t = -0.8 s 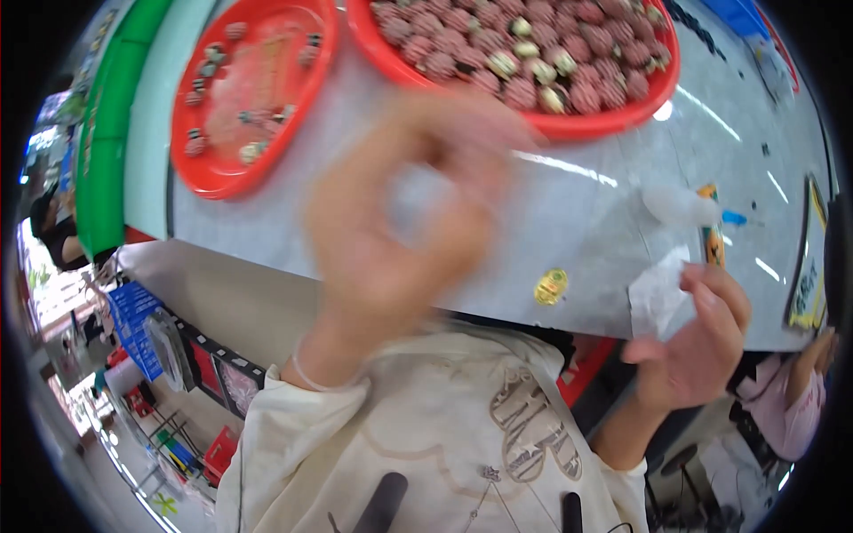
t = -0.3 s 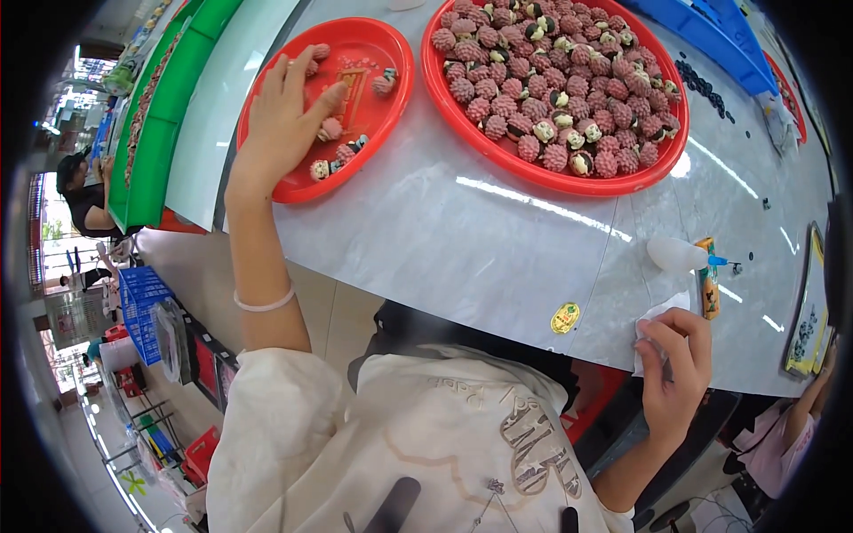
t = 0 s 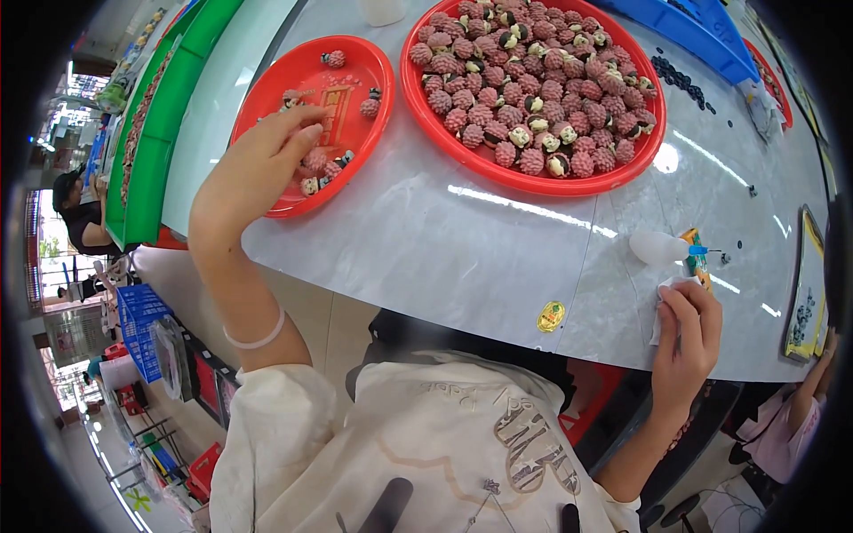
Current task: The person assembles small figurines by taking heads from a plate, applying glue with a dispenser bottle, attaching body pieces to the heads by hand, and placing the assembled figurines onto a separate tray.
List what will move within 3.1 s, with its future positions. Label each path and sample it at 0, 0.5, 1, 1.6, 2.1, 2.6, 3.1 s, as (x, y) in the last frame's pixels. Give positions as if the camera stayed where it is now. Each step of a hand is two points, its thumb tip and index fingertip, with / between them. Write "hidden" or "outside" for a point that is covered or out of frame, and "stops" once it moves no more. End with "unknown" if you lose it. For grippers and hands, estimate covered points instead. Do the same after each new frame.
translucent glue bottle with blue nozzle: (661, 248) (661, 248) (668, 257) (700, 329) (691, 359) (695, 365) (651, 249)
left hand: (311, 126)/(317, 113) (499, 66)/(508, 48) (602, 311)/(604, 272) (597, 282)/(610, 268) (600, 283)/(610, 268) (599, 289)/(609, 270) (602, 291)/(598, 278)
right hand: (673, 308)/(676, 296) (693, 320)/(699, 306) (663, 269)/(681, 231) (711, 357)/(718, 296) (694, 386)/(726, 332) (697, 402)/(730, 344) (646, 268)/(675, 230)

